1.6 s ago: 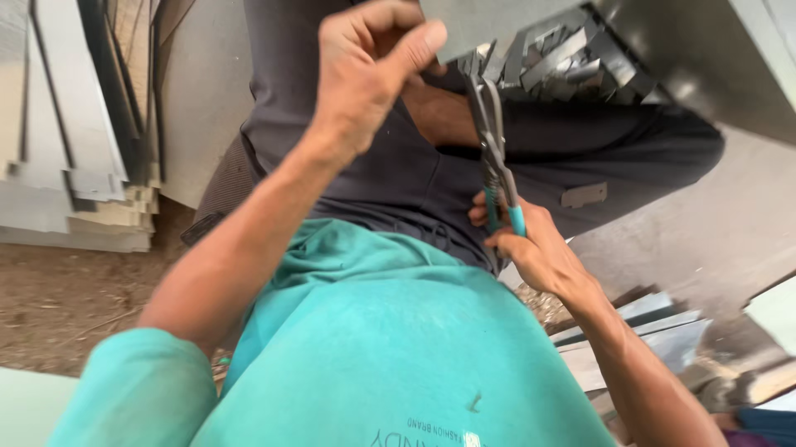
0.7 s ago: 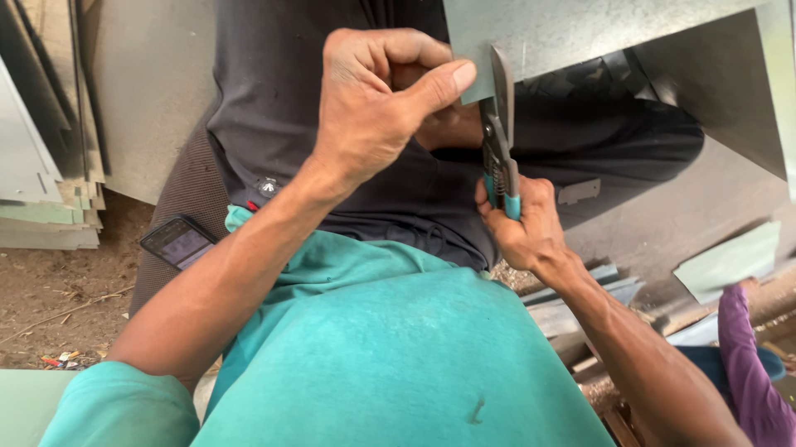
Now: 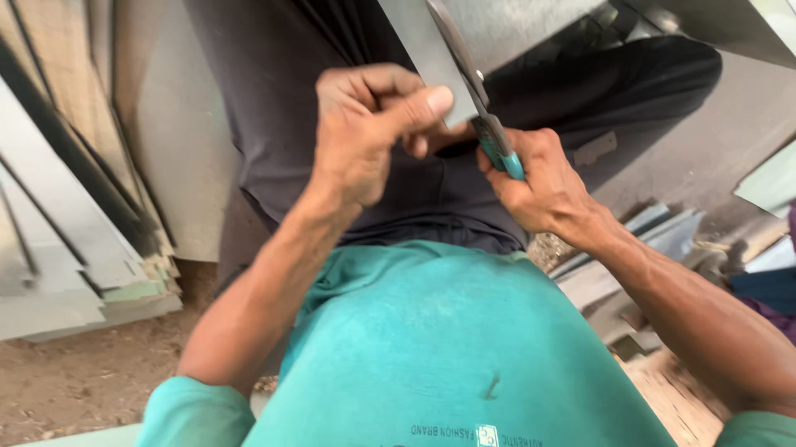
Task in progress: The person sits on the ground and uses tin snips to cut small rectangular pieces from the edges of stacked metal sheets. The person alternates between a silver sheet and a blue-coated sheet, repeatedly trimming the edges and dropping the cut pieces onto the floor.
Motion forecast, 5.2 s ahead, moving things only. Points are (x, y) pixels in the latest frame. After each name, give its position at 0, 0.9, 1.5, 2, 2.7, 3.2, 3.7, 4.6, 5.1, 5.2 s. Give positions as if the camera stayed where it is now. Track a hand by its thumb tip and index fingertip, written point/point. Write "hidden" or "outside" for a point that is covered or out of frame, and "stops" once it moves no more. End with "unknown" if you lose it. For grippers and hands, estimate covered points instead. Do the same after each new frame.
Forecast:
tin snips with teal handles: (481, 106) (538, 176) (523, 142) (442, 44) (428, 25) (573, 135) (567, 163) (555, 139) (540, 132) (539, 128)
large silver metal sheet: (498, 31) outside outside outside outside (525, 8) (600, 31) (565, 31) (548, 90) (551, 101)
left hand: (435, 92)/(429, 110) (364, 31)/(377, 9) (460, 33)/(430, 76) (258, 45)/(259, 30) (250, 44)/(250, 43) (537, 71)/(534, 67) (629, 117)/(625, 101) (586, 89)/(574, 90) (530, 108)/(530, 97) (534, 107)/(532, 102)
right hand: (501, 169)/(488, 161) (529, 233)/(517, 231) (541, 192)/(528, 186) (504, 120)/(464, 96) (499, 90)/(489, 89) (535, 216)/(515, 177) (532, 227)/(526, 175) (554, 202)/(539, 188) (561, 202)/(539, 181) (560, 192)/(540, 177)

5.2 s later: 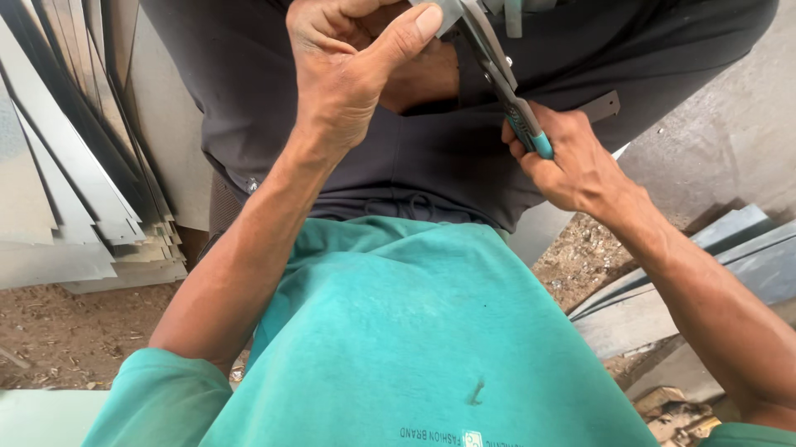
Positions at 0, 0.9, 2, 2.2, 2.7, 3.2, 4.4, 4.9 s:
tin snips with teal handles: (502, 81) (499, 171) (513, 191) stops
large silver metal sheet: (445, 10) outside outside outside outside outside outside (716, 12)
small dark metal template: (599, 108) (599, 108) (599, 108) (599, 108) (599, 108) (629, 143) (716, 139) (637, 146)
left hand: (427, 18)/(425, 14) outside outside outside/(566, 39) outside outside/(772, 8) (690, 0)/(792, 14) unknown
right hand: (537, 156)/(515, 141) (521, 202)/(536, 185) (663, 200)/(649, 202) (655, 254)/(644, 248) outside (644, 135)/(659, 126) (741, 136)/(730, 129) (655, 152)/(694, 132)

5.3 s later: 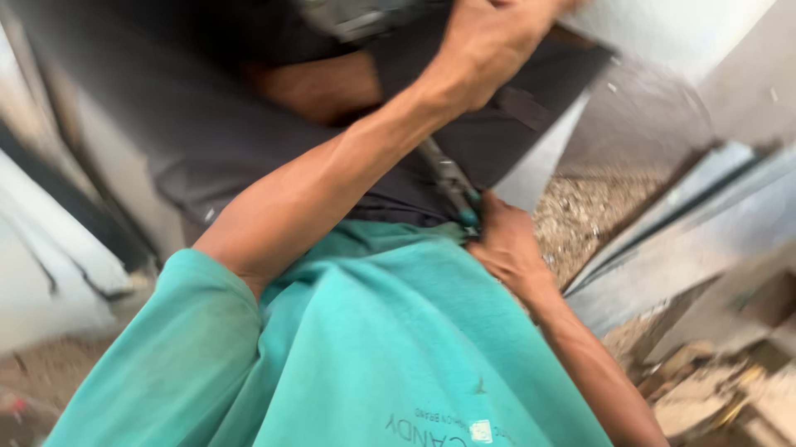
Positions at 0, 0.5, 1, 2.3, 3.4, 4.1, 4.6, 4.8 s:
tin snips with teal handles: (450, 184) (508, 120) (493, 76) (506, 133) (592, 66) (539, 85) (541, 116) (529, 180)
large silver metal sheet: (665, 31) (311, 15) (325, 29) outside outside outside outside outside
left hand: outside/(543, 2) (334, 95)/(340, 46) (348, 100)/(366, 77) (518, 50)/(514, 43) (515, 10)/(506, 15) outside outside outside
right hand: (478, 236)/(487, 210) (558, 207)/(515, 158) (571, 157)/(546, 144) (465, 194)/(453, 170) (549, 138)/(546, 133) (486, 134)/(477, 93) (489, 171)/(475, 136) (524, 236)/(509, 196)

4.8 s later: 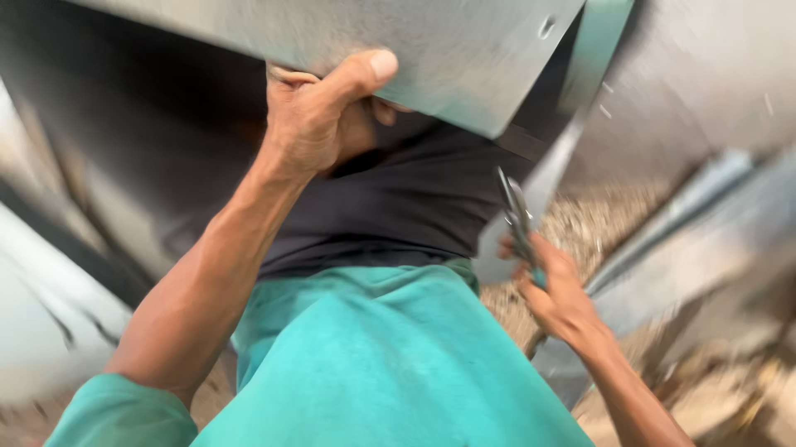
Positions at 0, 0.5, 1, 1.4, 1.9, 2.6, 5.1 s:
tin snips with teal handles: (519, 226) (468, 135) (471, 129) (457, 117) (505, 187) (492, 190) (526, 116)
large silver metal sheet: (398, 37) (352, 71) (373, 81) (349, 86) (367, 60) (325, 53) outside
long metal strip: (597, 50) (597, 50) (597, 50) (597, 50) (506, 35) hidden hidden
left hand: (393, 69)/(393, 69) (350, 122)/(326, 97) (366, 129)/(345, 99) (332, 144)/(327, 115) (496, 76)/(455, 13) (387, 126)/(375, 104) (455, 8)/(464, 29)
right hand: (520, 274)/(503, 233) (517, 212)/(478, 170) (515, 188)/(505, 188) (513, 178)/(505, 173) (496, 251)/(490, 252) (486, 242)/(483, 244) (523, 198)/(497, 164)

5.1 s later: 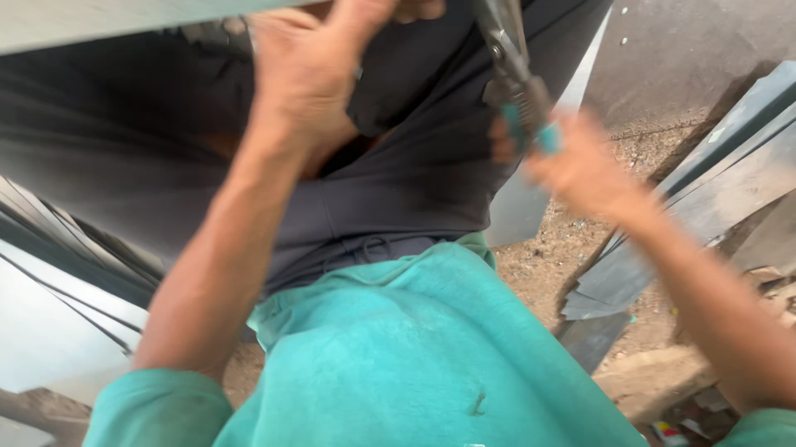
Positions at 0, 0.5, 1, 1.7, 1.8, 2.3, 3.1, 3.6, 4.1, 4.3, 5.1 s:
tin snips with teal handles: (512, 68) (452, 76) (512, 134) (703, 39) (647, 55) (355, 21) (399, 66) (382, 72) (488, 115) (456, 199) (449, 225)
large silver metal sheet: (124, 17) outside (159, 3) outside outside outside (46, 132) (110, 128) (22, 132) (54, 127) outside
left hand: outside (435, 3)/(406, 61) outside/(488, 11) unknown
right hand: (518, 163)/(487, 127) (400, 152)/(395, 140) (500, 219)/(487, 203) (666, 75)/(667, 66) (585, 104)/(570, 92) (421, 132)/(383, 104) (384, 181)/(367, 146) (349, 171)/(350, 171) (525, 193)/(529, 173) (479, 262)/(514, 209) outside

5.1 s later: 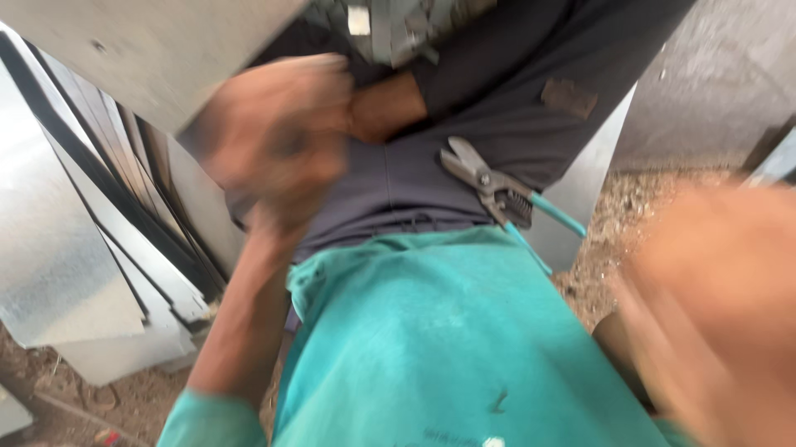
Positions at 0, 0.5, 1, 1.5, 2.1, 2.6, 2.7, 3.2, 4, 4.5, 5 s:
tin snips with teal handles: (498, 192) (498, 192) (498, 192) (498, 192) (498, 192) (498, 192) (498, 192) (498, 192) (498, 192) (537, 215) (522, 217)
large silver metal sheet: (162, 47) outside outside outside outside (325, 11) outside (340, 4) outside outside outside
small dark metal template: (568, 98) (570, 85) (573, 73) (575, 60) outside hidden hidden hidden (546, 92) stops
left hand: (310, 105)/(317, 96) (99, 122)/(112, 119) (238, 160)/(244, 154) (454, 34)/(460, 66) (468, 43)/(474, 73) (463, 35)/(474, 61) (457, 53)/(467, 55) (464, 52)/(474, 48) (424, 61)/(413, 78) outside (576, 4)/(577, 7)
right hand: (689, 330)/(651, 224) outside outside (580, 54)/(579, 38) outside outside/(568, 11) (471, 165)/(487, 172) outside (538, 187)/(542, 165) (548, 247)/(548, 223) (556, 248)/(556, 230)

